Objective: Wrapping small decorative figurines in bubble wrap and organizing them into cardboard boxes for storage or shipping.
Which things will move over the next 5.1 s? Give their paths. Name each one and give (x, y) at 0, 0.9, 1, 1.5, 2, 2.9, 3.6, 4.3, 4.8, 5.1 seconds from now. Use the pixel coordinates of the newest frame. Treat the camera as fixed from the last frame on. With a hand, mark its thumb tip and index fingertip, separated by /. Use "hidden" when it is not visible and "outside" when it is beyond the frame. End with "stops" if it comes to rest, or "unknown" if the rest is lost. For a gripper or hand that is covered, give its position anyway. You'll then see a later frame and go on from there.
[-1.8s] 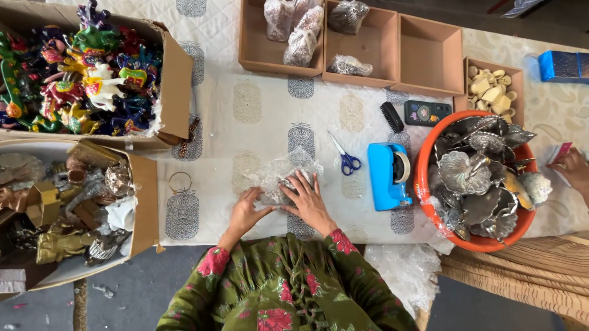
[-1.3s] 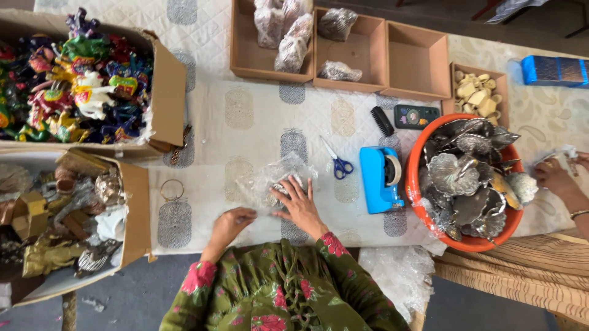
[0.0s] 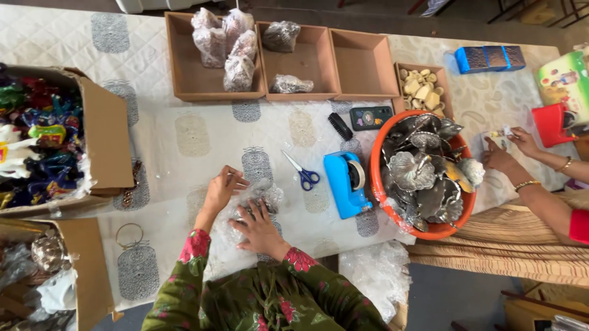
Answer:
silver figurine in bubble wrap: (262, 200) (264, 202) (266, 202) (267, 200) (266, 202) (267, 210) (264, 211) stops
left hand: (240, 176)/(239, 172) (245, 198)/(243, 192) (247, 199)/(245, 195) (247, 205)/(247, 200) (256, 212)/(250, 204) (260, 227)/(259, 206) (258, 228)/(254, 204) (252, 211)/(254, 202) stops
right hand: (237, 248)/(229, 221) (253, 228)/(242, 212) (251, 226)/(242, 209) (247, 234)/(246, 214) (263, 218)/(261, 212) (286, 204)/(279, 198) (270, 216)/(271, 206) (264, 212)/(266, 206) (261, 210)/(263, 202) (263, 206)/(264, 202)

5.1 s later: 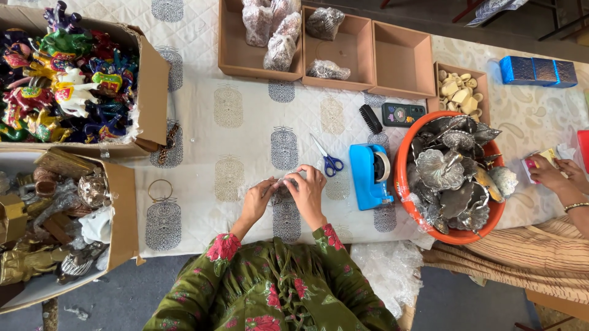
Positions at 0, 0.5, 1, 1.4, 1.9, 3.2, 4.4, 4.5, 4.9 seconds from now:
left hand: (276, 185)/(277, 181) (278, 189)/(278, 183) (275, 191)/(281, 185) (274, 196)/(281, 188) stops
right hand: (286, 182)/(288, 178) (287, 185)/(290, 182) (286, 192)/(289, 192) (302, 187)/(304, 168) (309, 180)/(303, 174) (296, 189)/(299, 178) (288, 204)/(291, 193) (288, 199)/(292, 192) (287, 200)/(295, 199)

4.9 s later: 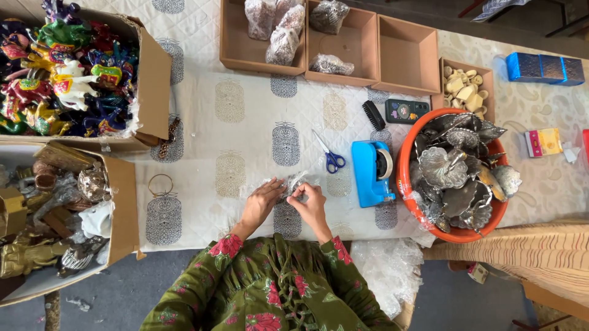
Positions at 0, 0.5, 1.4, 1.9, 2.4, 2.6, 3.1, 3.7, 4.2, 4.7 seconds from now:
blue-handled scissors: (330, 155) (330, 155) (330, 155) (332, 170) (329, 194) (319, 199) (311, 199) (310, 202) (306, 204) (304, 202)
left hand: (279, 196)/(283, 187) (276, 195)/(285, 187) (288, 188)/(287, 183) (283, 175)/(282, 171) (281, 175)/(280, 171) (282, 176)/(282, 173) (281, 175)/(282, 173) (280, 174)/(280, 173) stops
right hand: (288, 198)/(296, 196) (297, 189)/(306, 188) (323, 169)/(324, 164) (332, 180)/(341, 177) (333, 205)/(340, 197) (324, 212)/(333, 204) (313, 212)/(327, 202) (315, 213)/(325, 206) (309, 217)/(322, 209) (308, 212)/(318, 204)

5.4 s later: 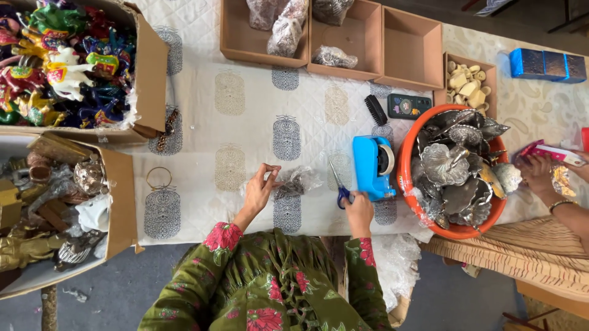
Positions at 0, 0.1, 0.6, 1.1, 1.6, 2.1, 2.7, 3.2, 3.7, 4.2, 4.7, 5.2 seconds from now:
silver figurine in bubble wrap: (292, 183) (293, 184) (283, 191) (277, 187) (282, 190) (290, 184) (292, 187) (293, 186) (293, 187) (286, 183) (285, 177) (278, 181)
left hand: (274, 171)/(274, 173) (275, 172)/(275, 173) (266, 174)/(264, 173) (33, 222)/(29, 221) (115, 193)/(100, 187) (283, 203)/(271, 169) (280, 201)/(274, 170) (283, 201)/(276, 170) (282, 201)/(276, 169) (282, 199)/(278, 169) (284, 194)/(274, 164) (272, 198)/(265, 169)
right hand: (341, 198)/(351, 193) (337, 186)/(343, 181) (295, 183)/(295, 176) (291, 179)/(293, 175) (295, 182)/(297, 176) (307, 176)/(308, 168) (319, 188)/(324, 174) (316, 174)/(319, 170) (313, 180)/(318, 171) (293, 187)/(295, 168) (298, 182)/(294, 174) (301, 181)/(291, 172)

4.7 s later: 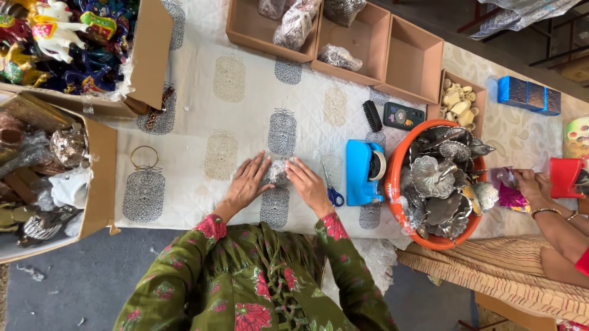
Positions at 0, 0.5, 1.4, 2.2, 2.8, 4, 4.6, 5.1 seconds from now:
silver figurine in bubble wrap: (278, 172) (271, 175) (287, 173) stops
strip of clear tape: hidden hidden hidden (390, 195) (391, 193) (312, 194) (286, 174) (285, 175)
left hand: (275, 189)/(269, 157) (262, 191)/(259, 161) (277, 195)/(283, 167) (277, 194)/(286, 171) (278, 195)/(287, 172) (279, 196)/(276, 163) stops
right hand: (290, 178)/(287, 170) (294, 178)/(286, 168) (296, 186)/(300, 171) (378, 195)/(380, 194) (382, 195)/(384, 193) (310, 195)/(316, 193) (282, 174)/(293, 174) (282, 174)/(291, 180)

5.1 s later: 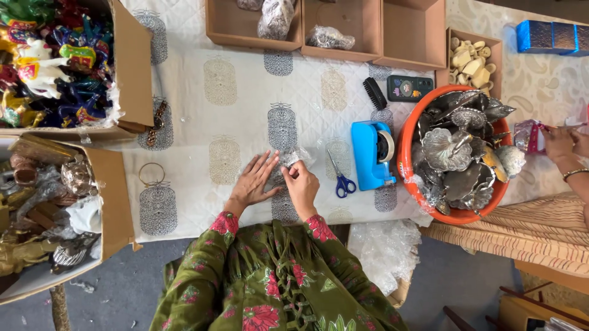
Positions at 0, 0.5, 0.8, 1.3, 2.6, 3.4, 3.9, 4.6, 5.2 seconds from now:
silver figurine in bubble wrap: (291, 164) (291, 165) (292, 162) (291, 162) (290, 164) (285, 158) (279, 164) (278, 165) (275, 168)
left hand: (281, 188)/(276, 156) (280, 187)/(276, 155) (281, 185)/(276, 152) (280, 185)/(278, 154) (265, 165)/(267, 154) (279, 160)/(270, 154) (273, 168)/(271, 150) (274, 162)/(269, 158) (273, 167)/(259, 147)
right hand: (283, 168)/(293, 172) (286, 172)/(299, 178) (297, 182)/(306, 184) (290, 191)/(288, 173) (313, 167)/(306, 168) (293, 168)/(291, 162) (289, 171)/(289, 154) (286, 169)/(283, 165) (279, 175)/(287, 170)

